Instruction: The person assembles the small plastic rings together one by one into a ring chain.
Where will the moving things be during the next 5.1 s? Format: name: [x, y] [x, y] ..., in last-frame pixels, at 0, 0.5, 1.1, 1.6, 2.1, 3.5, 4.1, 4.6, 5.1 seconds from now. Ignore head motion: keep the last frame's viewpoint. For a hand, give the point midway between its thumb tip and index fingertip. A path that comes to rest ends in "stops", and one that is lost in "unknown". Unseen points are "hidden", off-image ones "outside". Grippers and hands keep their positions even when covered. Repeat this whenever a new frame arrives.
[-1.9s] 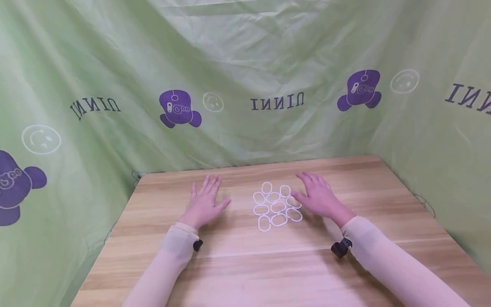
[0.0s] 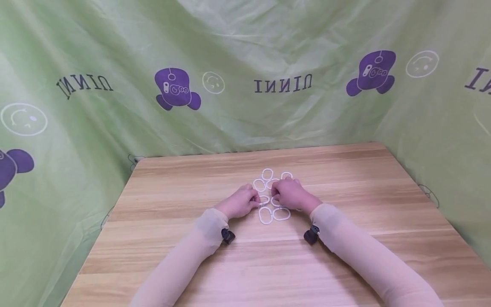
white plastic ring: [262, 200] [259, 205] [262, 202] [265, 200] [263, 201] [249, 201] [251, 202] [252, 203] [254, 205]
white plastic ring: [278, 200] [277, 197] [269, 196] [266, 195] [263, 191] [252, 190] [253, 191] [255, 194] [259, 196]
white plastic ring: [297, 205] [297, 205] [297, 205] [297, 205] [297, 205] [297, 205] [298, 203] [295, 203] [278, 197]
left hand: [259, 206] [257, 202] [257, 203] [258, 204] [258, 203] [245, 192] [246, 194] [249, 196] [252, 198]
right hand: [275, 199] [274, 195] [268, 190] [266, 189] [265, 185] [292, 191] [291, 201] [291, 198] [279, 191]

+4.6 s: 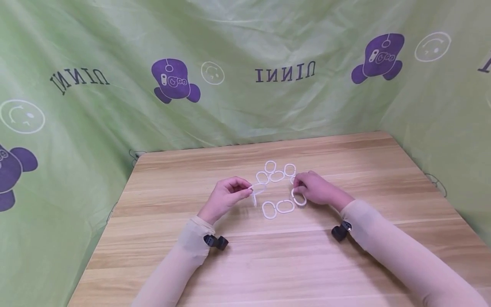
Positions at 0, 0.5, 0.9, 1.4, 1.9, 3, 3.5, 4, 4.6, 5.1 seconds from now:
white plastic ring: [255, 198] [257, 200] [258, 206] [263, 207] [266, 208] [270, 215] [261, 209] stops
white plastic ring: [258, 188] [262, 190] [263, 196] [266, 197] [267, 198] [266, 205] [259, 199] [259, 197] [262, 198] [263, 199]
white plastic ring: [298, 196] [281, 191] [275, 192] [270, 195] [269, 196] [265, 191] [262, 188] [260, 191] stops
left hand: [251, 190] [255, 193] [257, 195] [258, 196] [260, 197] [260, 197] [255, 190] stops
right hand: [295, 192] [282, 185] [277, 185] [272, 187] [269, 189] [268, 184] [275, 184] [290, 179] [299, 177] [295, 178]

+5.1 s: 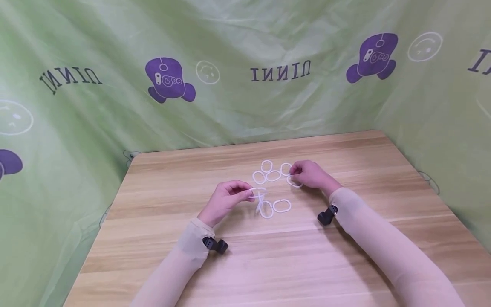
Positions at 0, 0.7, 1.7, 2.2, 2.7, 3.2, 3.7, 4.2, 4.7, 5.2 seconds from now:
white plastic ring: [259, 208] [254, 206] [258, 208] [259, 208] [259, 209] [253, 208] [242, 204] [247, 206] stops
white plastic ring: [260, 199] [258, 198] [262, 206] [263, 207] [263, 207] [253, 200] [241, 196] hidden hidden hidden
white plastic ring: [258, 192] [256, 192] [262, 196] [264, 197] [261, 198] [249, 192] [241, 185] hidden hidden hidden
white plastic ring: [295, 181] [291, 182] [268, 191] [266, 190] [261, 184] [253, 182] [243, 177] [247, 182] stops
left hand: [252, 193] [251, 192] [257, 196] [258, 198] [257, 197] [245, 184] [237, 179] [241, 183] stops
right hand: [291, 177] [288, 177] [268, 183] [266, 183] [265, 178] [263, 186] [263, 203] [260, 206] [262, 202] [262, 203]

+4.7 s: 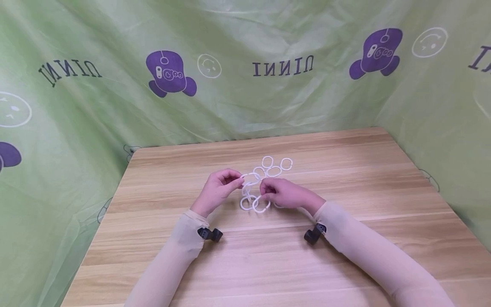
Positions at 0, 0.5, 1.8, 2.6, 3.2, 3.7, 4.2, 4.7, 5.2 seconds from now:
white plastic ring: [250, 179] [250, 180] [253, 183] [261, 188] [263, 192] [263, 196] [260, 191] [258, 196] [255, 195]
white plastic ring: [261, 204] [262, 205] [260, 198] [267, 189] [268, 193] [265, 186] [260, 183] stops
left hand: [243, 180] [243, 181] [246, 183] [255, 190] [257, 192] [258, 194] [252, 185] stops
right hand: [263, 198] [263, 199] [266, 195] [270, 183] [270, 186] [271, 183] [269, 186] [273, 189] [288, 198]

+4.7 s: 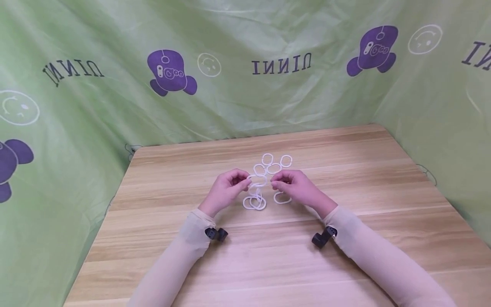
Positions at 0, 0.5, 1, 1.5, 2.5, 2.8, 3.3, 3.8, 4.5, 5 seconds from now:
white plastic ring: [256, 181] [257, 180] [259, 183] [261, 187] [260, 190] [262, 193] [263, 193] [264, 199] hidden hidden
white plastic ring: [282, 197] [283, 197] [286, 203] [277, 199] [272, 195] [271, 193] [272, 192] [269, 191] [259, 181] [253, 179]
left hand: [251, 182] [252, 182] [253, 184] [255, 186] [257, 188] [259, 191] [260, 192] [262, 197] [256, 188] [247, 180]
right hand: [273, 185] [287, 194] [288, 197] [279, 193] [272, 187] [271, 185] [271, 184] [270, 183] [262, 175] [269, 164]

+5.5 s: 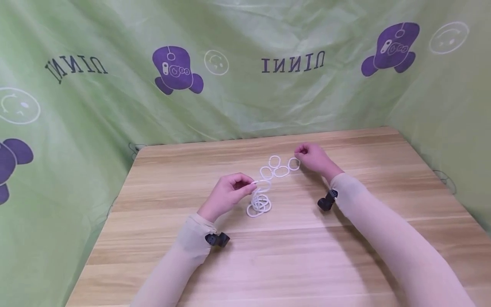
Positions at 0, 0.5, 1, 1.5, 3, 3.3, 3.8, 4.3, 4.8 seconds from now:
white plastic ring: [262, 186] [262, 187] [263, 189] [264, 190] [271, 199] [271, 199] [272, 200] [273, 202] hidden
white plastic ring: [281, 171] [281, 171] [282, 175] [287, 175] [279, 201] [280, 201] [281, 200] [278, 192] [270, 186]
left hand: [256, 187] [257, 189] [258, 190] [259, 191] [269, 199] [269, 200] [270, 201] [269, 201] [264, 191]
right hand: [296, 155] [286, 160] [284, 170] [288, 170] [276, 192] [276, 192] [276, 190] [275, 184] [274, 179]

